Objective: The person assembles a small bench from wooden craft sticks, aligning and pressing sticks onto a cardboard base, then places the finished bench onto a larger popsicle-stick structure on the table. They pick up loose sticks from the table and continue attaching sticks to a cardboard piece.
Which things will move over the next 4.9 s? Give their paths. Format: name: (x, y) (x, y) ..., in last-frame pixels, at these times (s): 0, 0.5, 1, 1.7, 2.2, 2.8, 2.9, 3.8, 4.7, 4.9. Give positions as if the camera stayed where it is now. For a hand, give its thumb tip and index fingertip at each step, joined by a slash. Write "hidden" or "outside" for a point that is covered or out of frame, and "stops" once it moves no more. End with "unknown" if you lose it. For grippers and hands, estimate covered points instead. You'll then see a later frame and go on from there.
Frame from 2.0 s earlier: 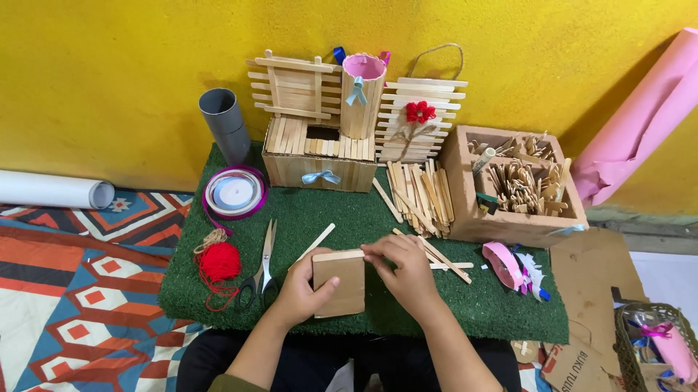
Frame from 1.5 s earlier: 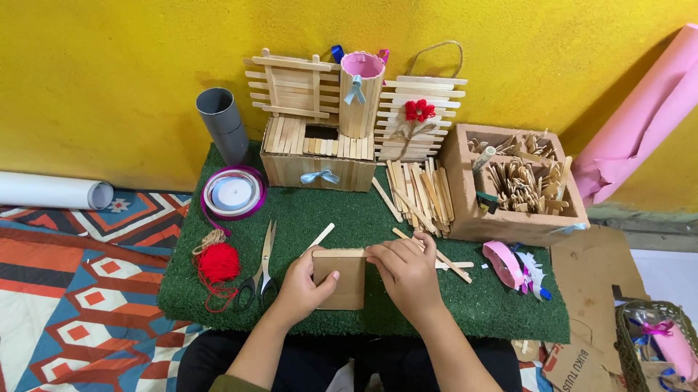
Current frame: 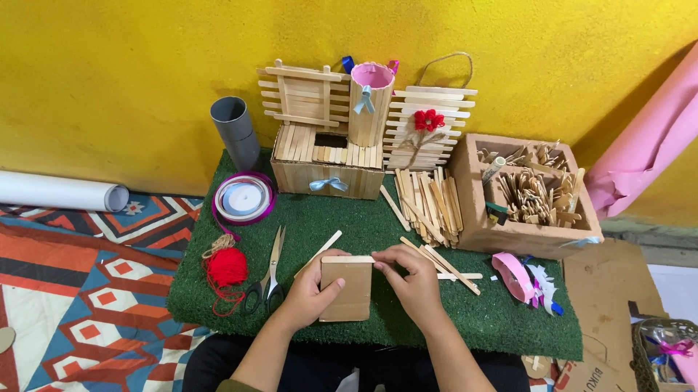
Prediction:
small brown cardboard piece: (346, 290) (344, 291) (343, 295) (338, 298) (344, 296) (373, 297) (374, 302) stops
wooden craft stick: (348, 259) (346, 260) (341, 263) (342, 267) (348, 266) (364, 267) (362, 274) (384, 278) (357, 280) (357, 279)
left hand: (338, 284)/(345, 256) (338, 285)/(346, 257) (332, 270)/(343, 261) (333, 271)/(342, 263) (331, 264)/(346, 263) (299, 260)/(316, 248) (316, 264)/(316, 246) (362, 299)/(369, 293) (325, 306)/(328, 294) (328, 310)/(331, 295)
right hand: (376, 267)/(373, 259) (376, 268)/(371, 258) (372, 268)/(368, 259) (362, 269)/(361, 268) (357, 268)/(358, 269) (381, 256)/(380, 258) (379, 257)/(379, 266) (409, 267)/(407, 260) (382, 274)/(375, 271) (381, 274)/(375, 270)

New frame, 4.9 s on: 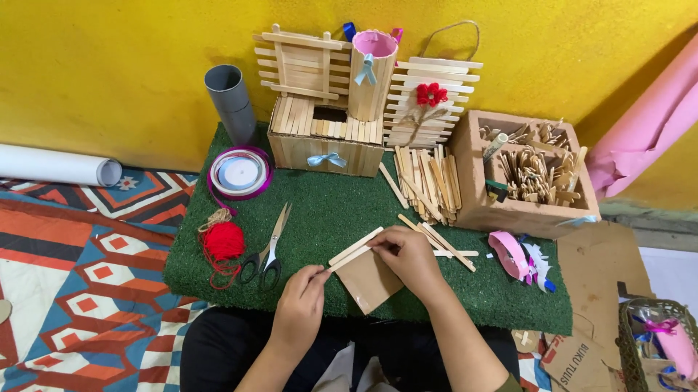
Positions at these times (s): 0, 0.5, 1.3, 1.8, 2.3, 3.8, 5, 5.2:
small brown cardboard piece: (370, 280) (370, 280) (356, 271) (380, 254) (370, 262) (379, 252) stops
wooden craft stick: (352, 256) (353, 253) (348, 251) (349, 241) (344, 246) (347, 256) stops
pale wooden craft stick: (357, 245) (357, 245) (352, 242) (360, 249) (408, 256) (358, 266) (358, 271) (359, 272)
left hand: (322, 286)/(326, 271) (322, 287)/(333, 265) (326, 285)/(333, 263) (347, 296)/(351, 280) (348, 287)/(345, 255) (361, 292)/(340, 232) (354, 290)/(354, 251) (354, 290)/(354, 265)
right hand: (377, 251)/(370, 247) (374, 247)/(372, 243) (353, 303)/(364, 238) (365, 285)/(365, 289) (408, 271)/(398, 266) (369, 287)/(364, 273) (366, 290)/(361, 279) (367, 290)/(360, 279)

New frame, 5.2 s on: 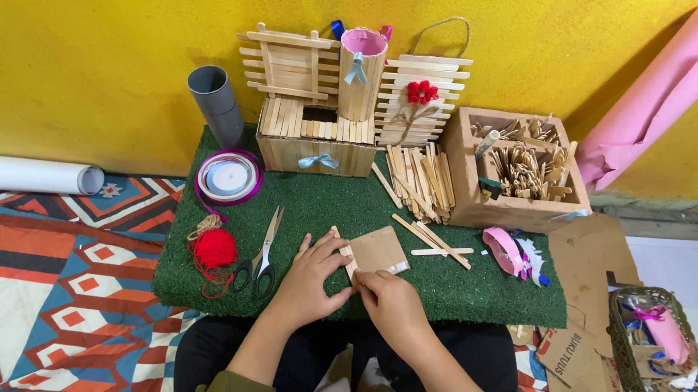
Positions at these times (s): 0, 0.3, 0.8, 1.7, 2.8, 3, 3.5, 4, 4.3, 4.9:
small brown cardboard piece: (377, 254) (375, 252) (376, 247) (371, 273) (374, 280) stops
wooden craft stick: (344, 256) (344, 255) (346, 257) (351, 258) (381, 245) stops
pale wooden craft stick: (354, 272) (360, 279) (361, 280) (350, 281) (367, 253) stops
pale wooden craft stick: (442, 252) (442, 252) (442, 252) (442, 252) (448, 255) (479, 256) (485, 239) (495, 241) stops
wooden craft stick: (418, 234) (418, 234) (418, 234) (418, 234) (418, 234) (418, 234) (418, 234) (423, 225) (429, 221) (420, 227)
wooden craft stick: (444, 245) (444, 245) (444, 245) (444, 245) (444, 245) (444, 245) (444, 245) (443, 231) hidden hidden
left hand: (350, 290)/(350, 265) (351, 290)/(349, 265) (347, 290)/(349, 261) (343, 275)/(341, 264) (354, 320)/(356, 247) (356, 316)/(355, 246) (353, 319)/(355, 244) (353, 315)/(353, 243) (354, 314)/(354, 243) (354, 321)/(353, 247)
right hand: (363, 290)/(356, 279) (390, 282)/(378, 256) (392, 289)/(361, 273) (379, 263)/(376, 252) (441, 256)/(440, 250) (450, 248)/(448, 242) (472, 245)/(471, 234) (447, 245)/(446, 242) (451, 240)/(449, 238) (431, 227)/(431, 220)

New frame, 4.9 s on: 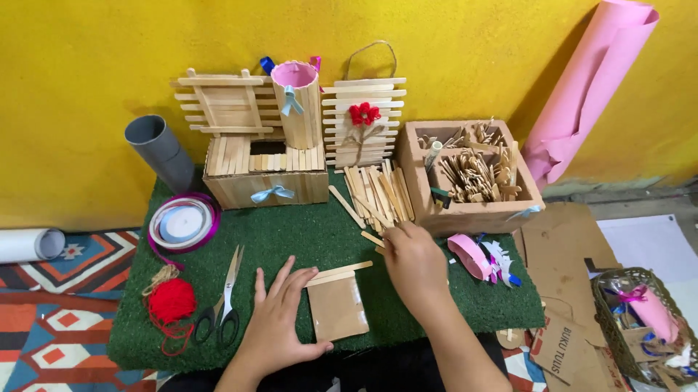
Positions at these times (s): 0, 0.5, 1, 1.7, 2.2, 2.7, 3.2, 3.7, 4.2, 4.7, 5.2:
wooden craft stick: (378, 243) (368, 233) (360, 226) stops
wooden craft stick: hidden hidden hidden hidden (367, 174) (404, 173) (352, 275) (345, 298) (347, 285) (339, 273) (329, 275)
left hand: (329, 349)/(316, 273) (332, 345)/(315, 269) (332, 345)/(316, 269) (333, 346)/(316, 269) (330, 342)/(316, 270) (341, 356)/(316, 268) (320, 291)/(312, 263) (320, 293)/(319, 297) (310, 290)/(316, 285) (333, 353)/(312, 261) (328, 343)/(306, 263)
right hand: (389, 242)/(387, 235) (355, 219)/(362, 214) (385, 189)/(385, 187) (370, 190)/(375, 191) (379, 191)/(383, 187) (424, 182)/(424, 173) (385, 284)/(373, 280) (379, 304)/(365, 299) (388, 284)/(382, 282) (375, 272)/(368, 266) (365, 272)/(359, 266)

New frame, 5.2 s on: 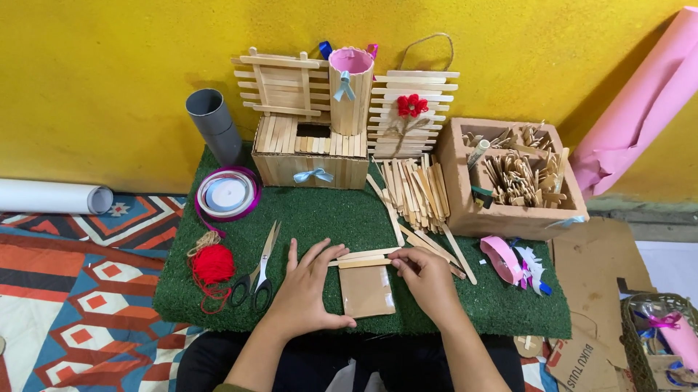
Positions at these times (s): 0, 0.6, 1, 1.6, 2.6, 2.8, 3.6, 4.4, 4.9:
wooden craft stick: (369, 253) (369, 253) (369, 253) (369, 253) (374, 254) (371, 255) (362, 251) (359, 260) (356, 259)
pale wooden craft stick: (356, 259) (356, 259) (356, 259) (356, 259) (359, 262) (359, 262) (341, 257) (348, 274) (347, 276)
left hand: (353, 327)/(341, 247) (351, 327)/(349, 272) (352, 326)/(349, 275) (352, 325)/(350, 273) (357, 321)/(354, 267) (357, 314)/(354, 270) (349, 260)/(338, 252) (318, 278)/(327, 244) (355, 326)/(346, 258)
right hand: (397, 264)/(390, 258) (393, 266)/(391, 262) (392, 264)/(389, 262) (399, 275)/(391, 250) (379, 279)/(377, 257) (385, 271)/(376, 264) (369, 269)/(369, 253) (375, 268)/(369, 253) (408, 185)/(405, 184)

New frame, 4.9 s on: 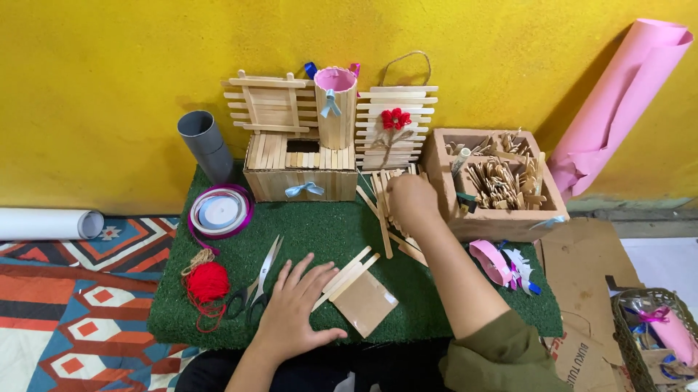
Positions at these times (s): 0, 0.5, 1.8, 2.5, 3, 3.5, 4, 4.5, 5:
small brown cardboard piece: (363, 301) (363, 301) (363, 301) (363, 301) (363, 301) (363, 301) (363, 301) (365, 304) (345, 278)
wooden craft stick: (347, 268) (347, 268) (347, 268) (347, 268) (347, 268) (347, 268) (347, 268) (336, 277) (314, 296)
pale wooden craft stick: (335, 287) (335, 287) (335, 287) (335, 287) (335, 287) (335, 287) (335, 287) (334, 298) (340, 312)
wooden craft stick: (354, 277) (354, 277) (354, 277) (354, 277) (354, 277) (354, 277) (354, 277) (347, 280) (322, 287)
wooden craft stick: hidden (380, 180) (354, 272) (347, 276) (353, 294) (347, 293) (348, 290) (363, 283) (363, 295)
wooden craft stick: hidden hidden (351, 261) (409, 260) hidden hidden hidden hidden hidden
left hand: (349, 336)/(337, 269) (340, 325)/(338, 272) (350, 298)/(352, 288) (342, 299)/(347, 297) (341, 303)/(351, 301) (336, 318)/(328, 290) (334, 319)/(332, 293) (342, 313)/(330, 270) (341, 313)/(343, 287)
right hand: (394, 195)/(392, 195) (381, 197)/(390, 197) (356, 271)/(356, 264) (411, 263)/(407, 259) (375, 284)/(368, 275) (365, 275)/(360, 275) (377, 269)/(369, 269) (399, 255)/(397, 245) (391, 267)/(390, 260)

